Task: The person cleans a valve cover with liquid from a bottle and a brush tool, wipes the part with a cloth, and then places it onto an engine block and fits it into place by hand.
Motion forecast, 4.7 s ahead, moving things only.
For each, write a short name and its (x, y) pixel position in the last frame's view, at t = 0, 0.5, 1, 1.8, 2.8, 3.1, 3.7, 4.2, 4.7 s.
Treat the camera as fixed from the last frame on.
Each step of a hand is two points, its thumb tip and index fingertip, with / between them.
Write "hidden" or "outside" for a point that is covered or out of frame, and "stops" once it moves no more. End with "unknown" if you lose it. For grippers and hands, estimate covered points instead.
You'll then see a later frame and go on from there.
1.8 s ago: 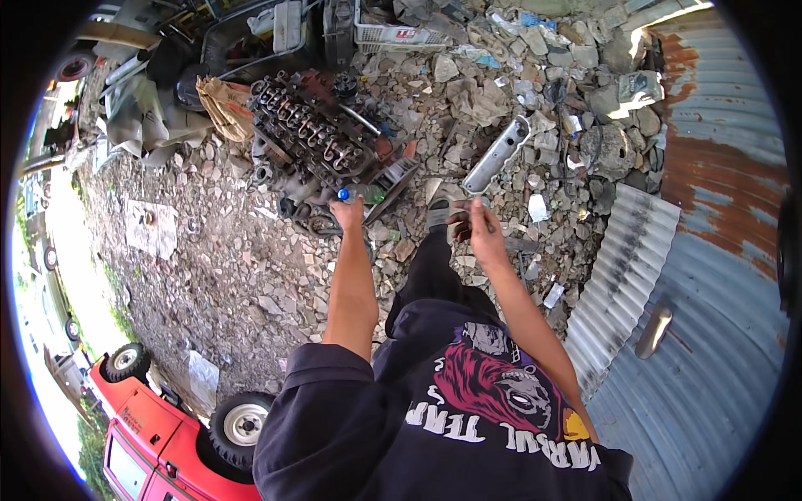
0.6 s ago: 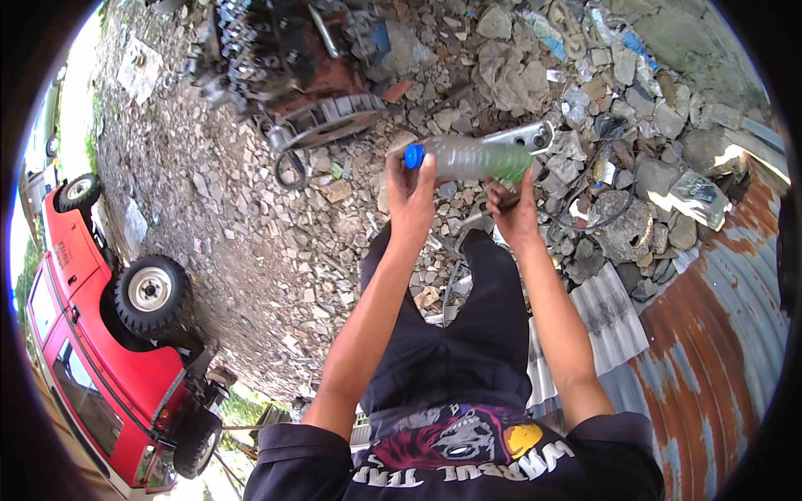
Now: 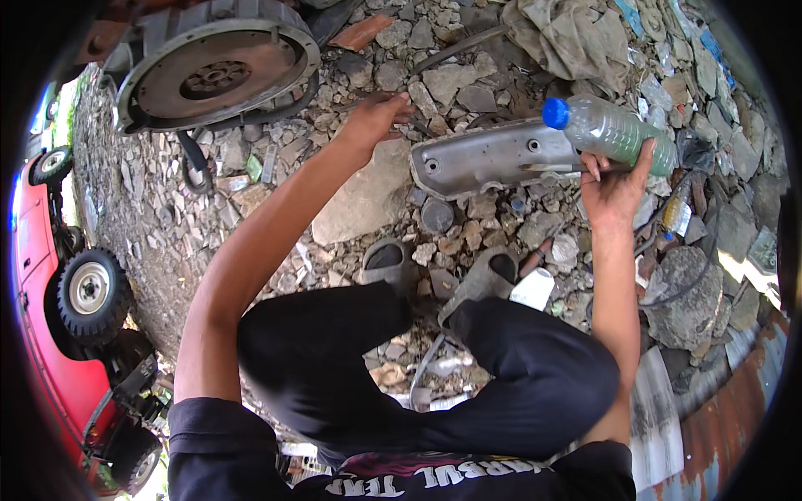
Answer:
clear plastic bottle with blue cap: (612, 133) (490, 140) (456, 127) (448, 144) (570, 228) (533, 197) stops
thin long-handled brush: hidden hidden hidden hidden (543, 252) (569, 237) (468, 157) (437, 160) (438, 160)
left hand: (410, 93)/(406, 101) (423, 140)/(421, 135) (413, 151)/(415, 149) (409, 152)/(414, 147) (423, 145)/(419, 132) (421, 137)/(417, 132) (418, 173)/(415, 146) (424, 183)/(418, 148) (425, 179)/(417, 144)
right hand: (654, 139)/(621, 129) (476, 139)/(499, 119) (438, 152)/(455, 119) (447, 171)/(471, 123) (610, 218)/(584, 216) (600, 217)/(578, 234) (443, 156)/(452, 157) (420, 164)/(429, 158) (425, 162)/(429, 159)

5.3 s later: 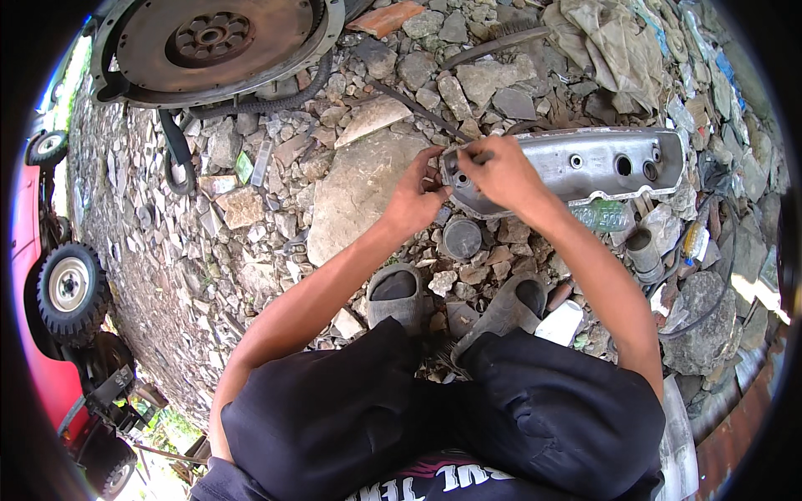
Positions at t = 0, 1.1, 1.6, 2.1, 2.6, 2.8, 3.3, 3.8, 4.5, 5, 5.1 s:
thin long-handled brush: (477, 157) (497, 147) (476, 187) (483, 186) (478, 181) (507, 171) (510, 194) (502, 204) (495, 212) (501, 213) (494, 213)
right hand: (460, 161)/(467, 163) (475, 149)/(486, 156) (461, 185)/(464, 174) (472, 181)/(472, 176) (465, 182)/(472, 178) (492, 181)/(489, 174) (500, 199)/(500, 194) (496, 201)/(495, 195) (489, 209)/(491, 203) stops

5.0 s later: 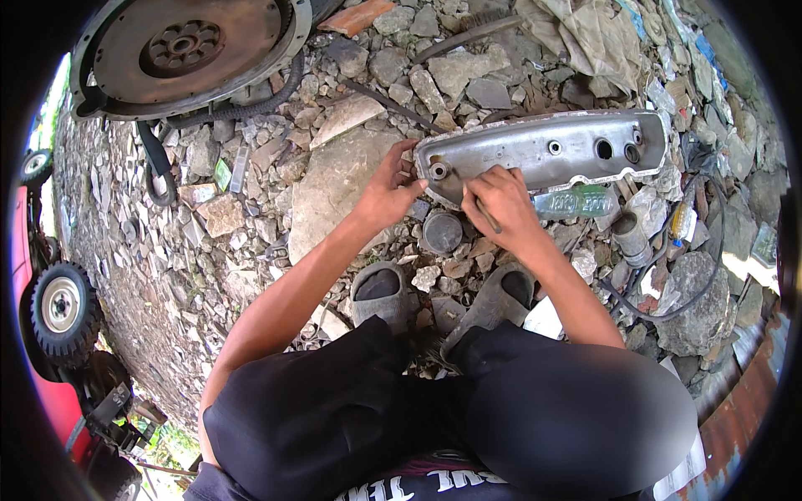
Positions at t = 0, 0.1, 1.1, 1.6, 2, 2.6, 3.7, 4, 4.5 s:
thin long-handled brush: (479, 204) (471, 205) (469, 192) (468, 184) (487, 200) (466, 202) (459, 188) (475, 176) (471, 175)
right hand: (467, 201)/(471, 199) (466, 198)/(471, 196) (455, 198)/(455, 191) (455, 193)/(455, 188) (476, 202)/(463, 191) (461, 208)/(461, 198) (448, 186)/(448, 175) (458, 177)/(457, 170) (456, 181)/(457, 171)

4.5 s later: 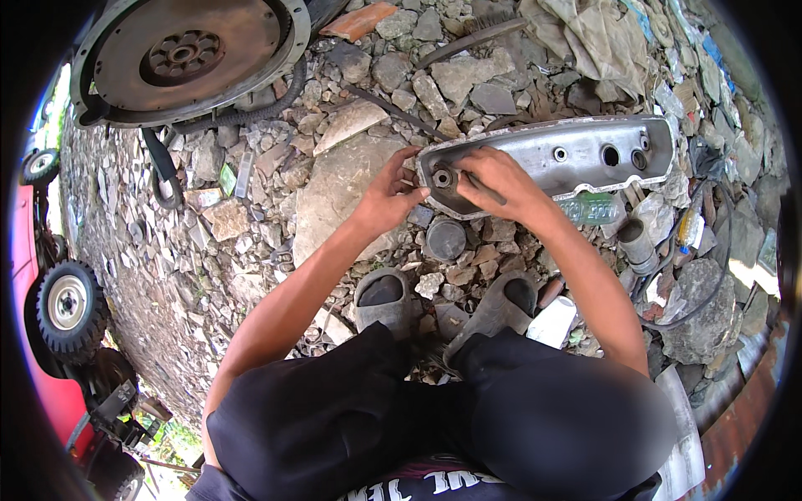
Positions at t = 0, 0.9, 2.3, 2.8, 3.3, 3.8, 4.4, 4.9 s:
thin long-handled brush: (476, 183) (480, 211) (454, 203) (471, 190) (469, 214) (633, 199) (615, 245) (567, 238)
right hand: (462, 188)/(463, 178) (467, 209)/(472, 199) (448, 193)/(451, 190) (461, 190)/(469, 186) (458, 209)/(460, 202) (615, 165)/(601, 187) (619, 217)/(600, 222) (590, 201)/(570, 211)

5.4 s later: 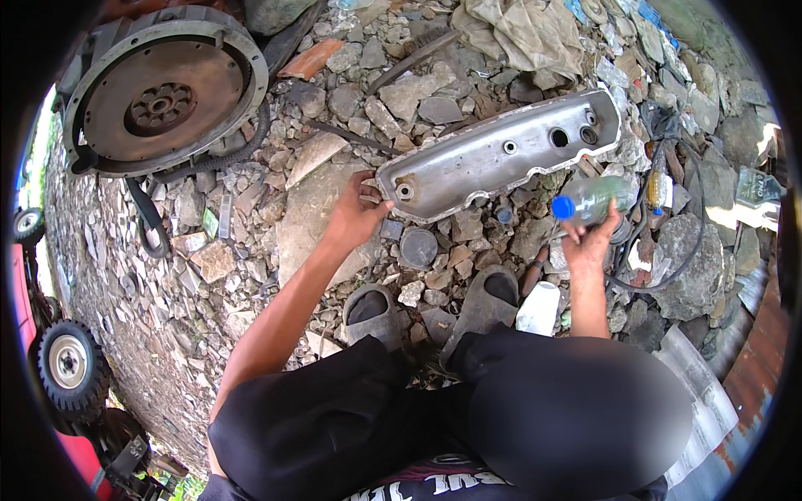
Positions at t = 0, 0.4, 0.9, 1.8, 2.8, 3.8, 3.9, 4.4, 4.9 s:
clear plastic bottle with blue cap: (595, 200) (598, 157) (610, 166) (563, 160) (542, 174) (611, 188) (605, 198) (595, 179) (595, 179)
thin long-handled brush: (560, 234) hidden hidden hidden hidden (569, 223) (567, 235) (561, 240) (602, 159)
right hand: (616, 198)/(591, 191) (561, 162)/(591, 145) (573, 158)/(609, 143) (537, 165)/(559, 147) (512, 177)/(539, 150) (628, 186)/(603, 174) (614, 198)/(588, 186) (605, 205)/(565, 197) (603, 137)/(586, 147)

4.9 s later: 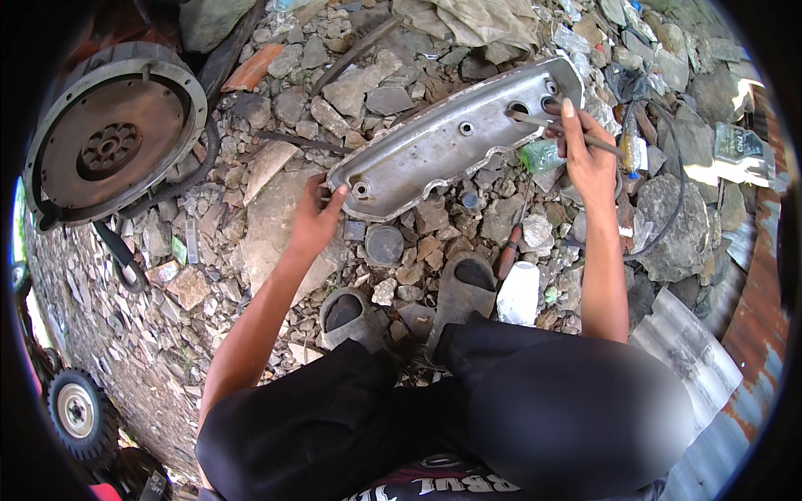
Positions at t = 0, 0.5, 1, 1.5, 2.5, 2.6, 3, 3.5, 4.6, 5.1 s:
silver metal valve cover: (456, 139) (454, 138) (455, 140) (454, 141) (448, 144) (440, 142) (421, 146) (419, 154) (422, 163) (422, 163)
thin long-handled brush: (566, 132) (487, 152) (483, 169) (486, 160) (565, 164) (557, 167) (514, 176) (459, 174) (481, 177) (499, 177)
left hand: (347, 189)/(330, 176) (349, 186)/(333, 175) (351, 188)/(333, 175) (351, 187)/(334, 174) (324, 162)/(314, 140) (312, 161)/(302, 136) (286, 168)/(278, 140) (287, 183)/(278, 157) (305, 190)/(290, 169) (305, 190)/(290, 170)
right hand: (564, 108)/(548, 121) (477, 152)/(478, 140) (474, 162)/(474, 150) (479, 153)/(475, 139) (576, 146)/(550, 140) (565, 149)/(542, 146) (508, 162)/(501, 154) (449, 171)/(452, 157) (469, 172)/(465, 158) (485, 166)/(484, 160)

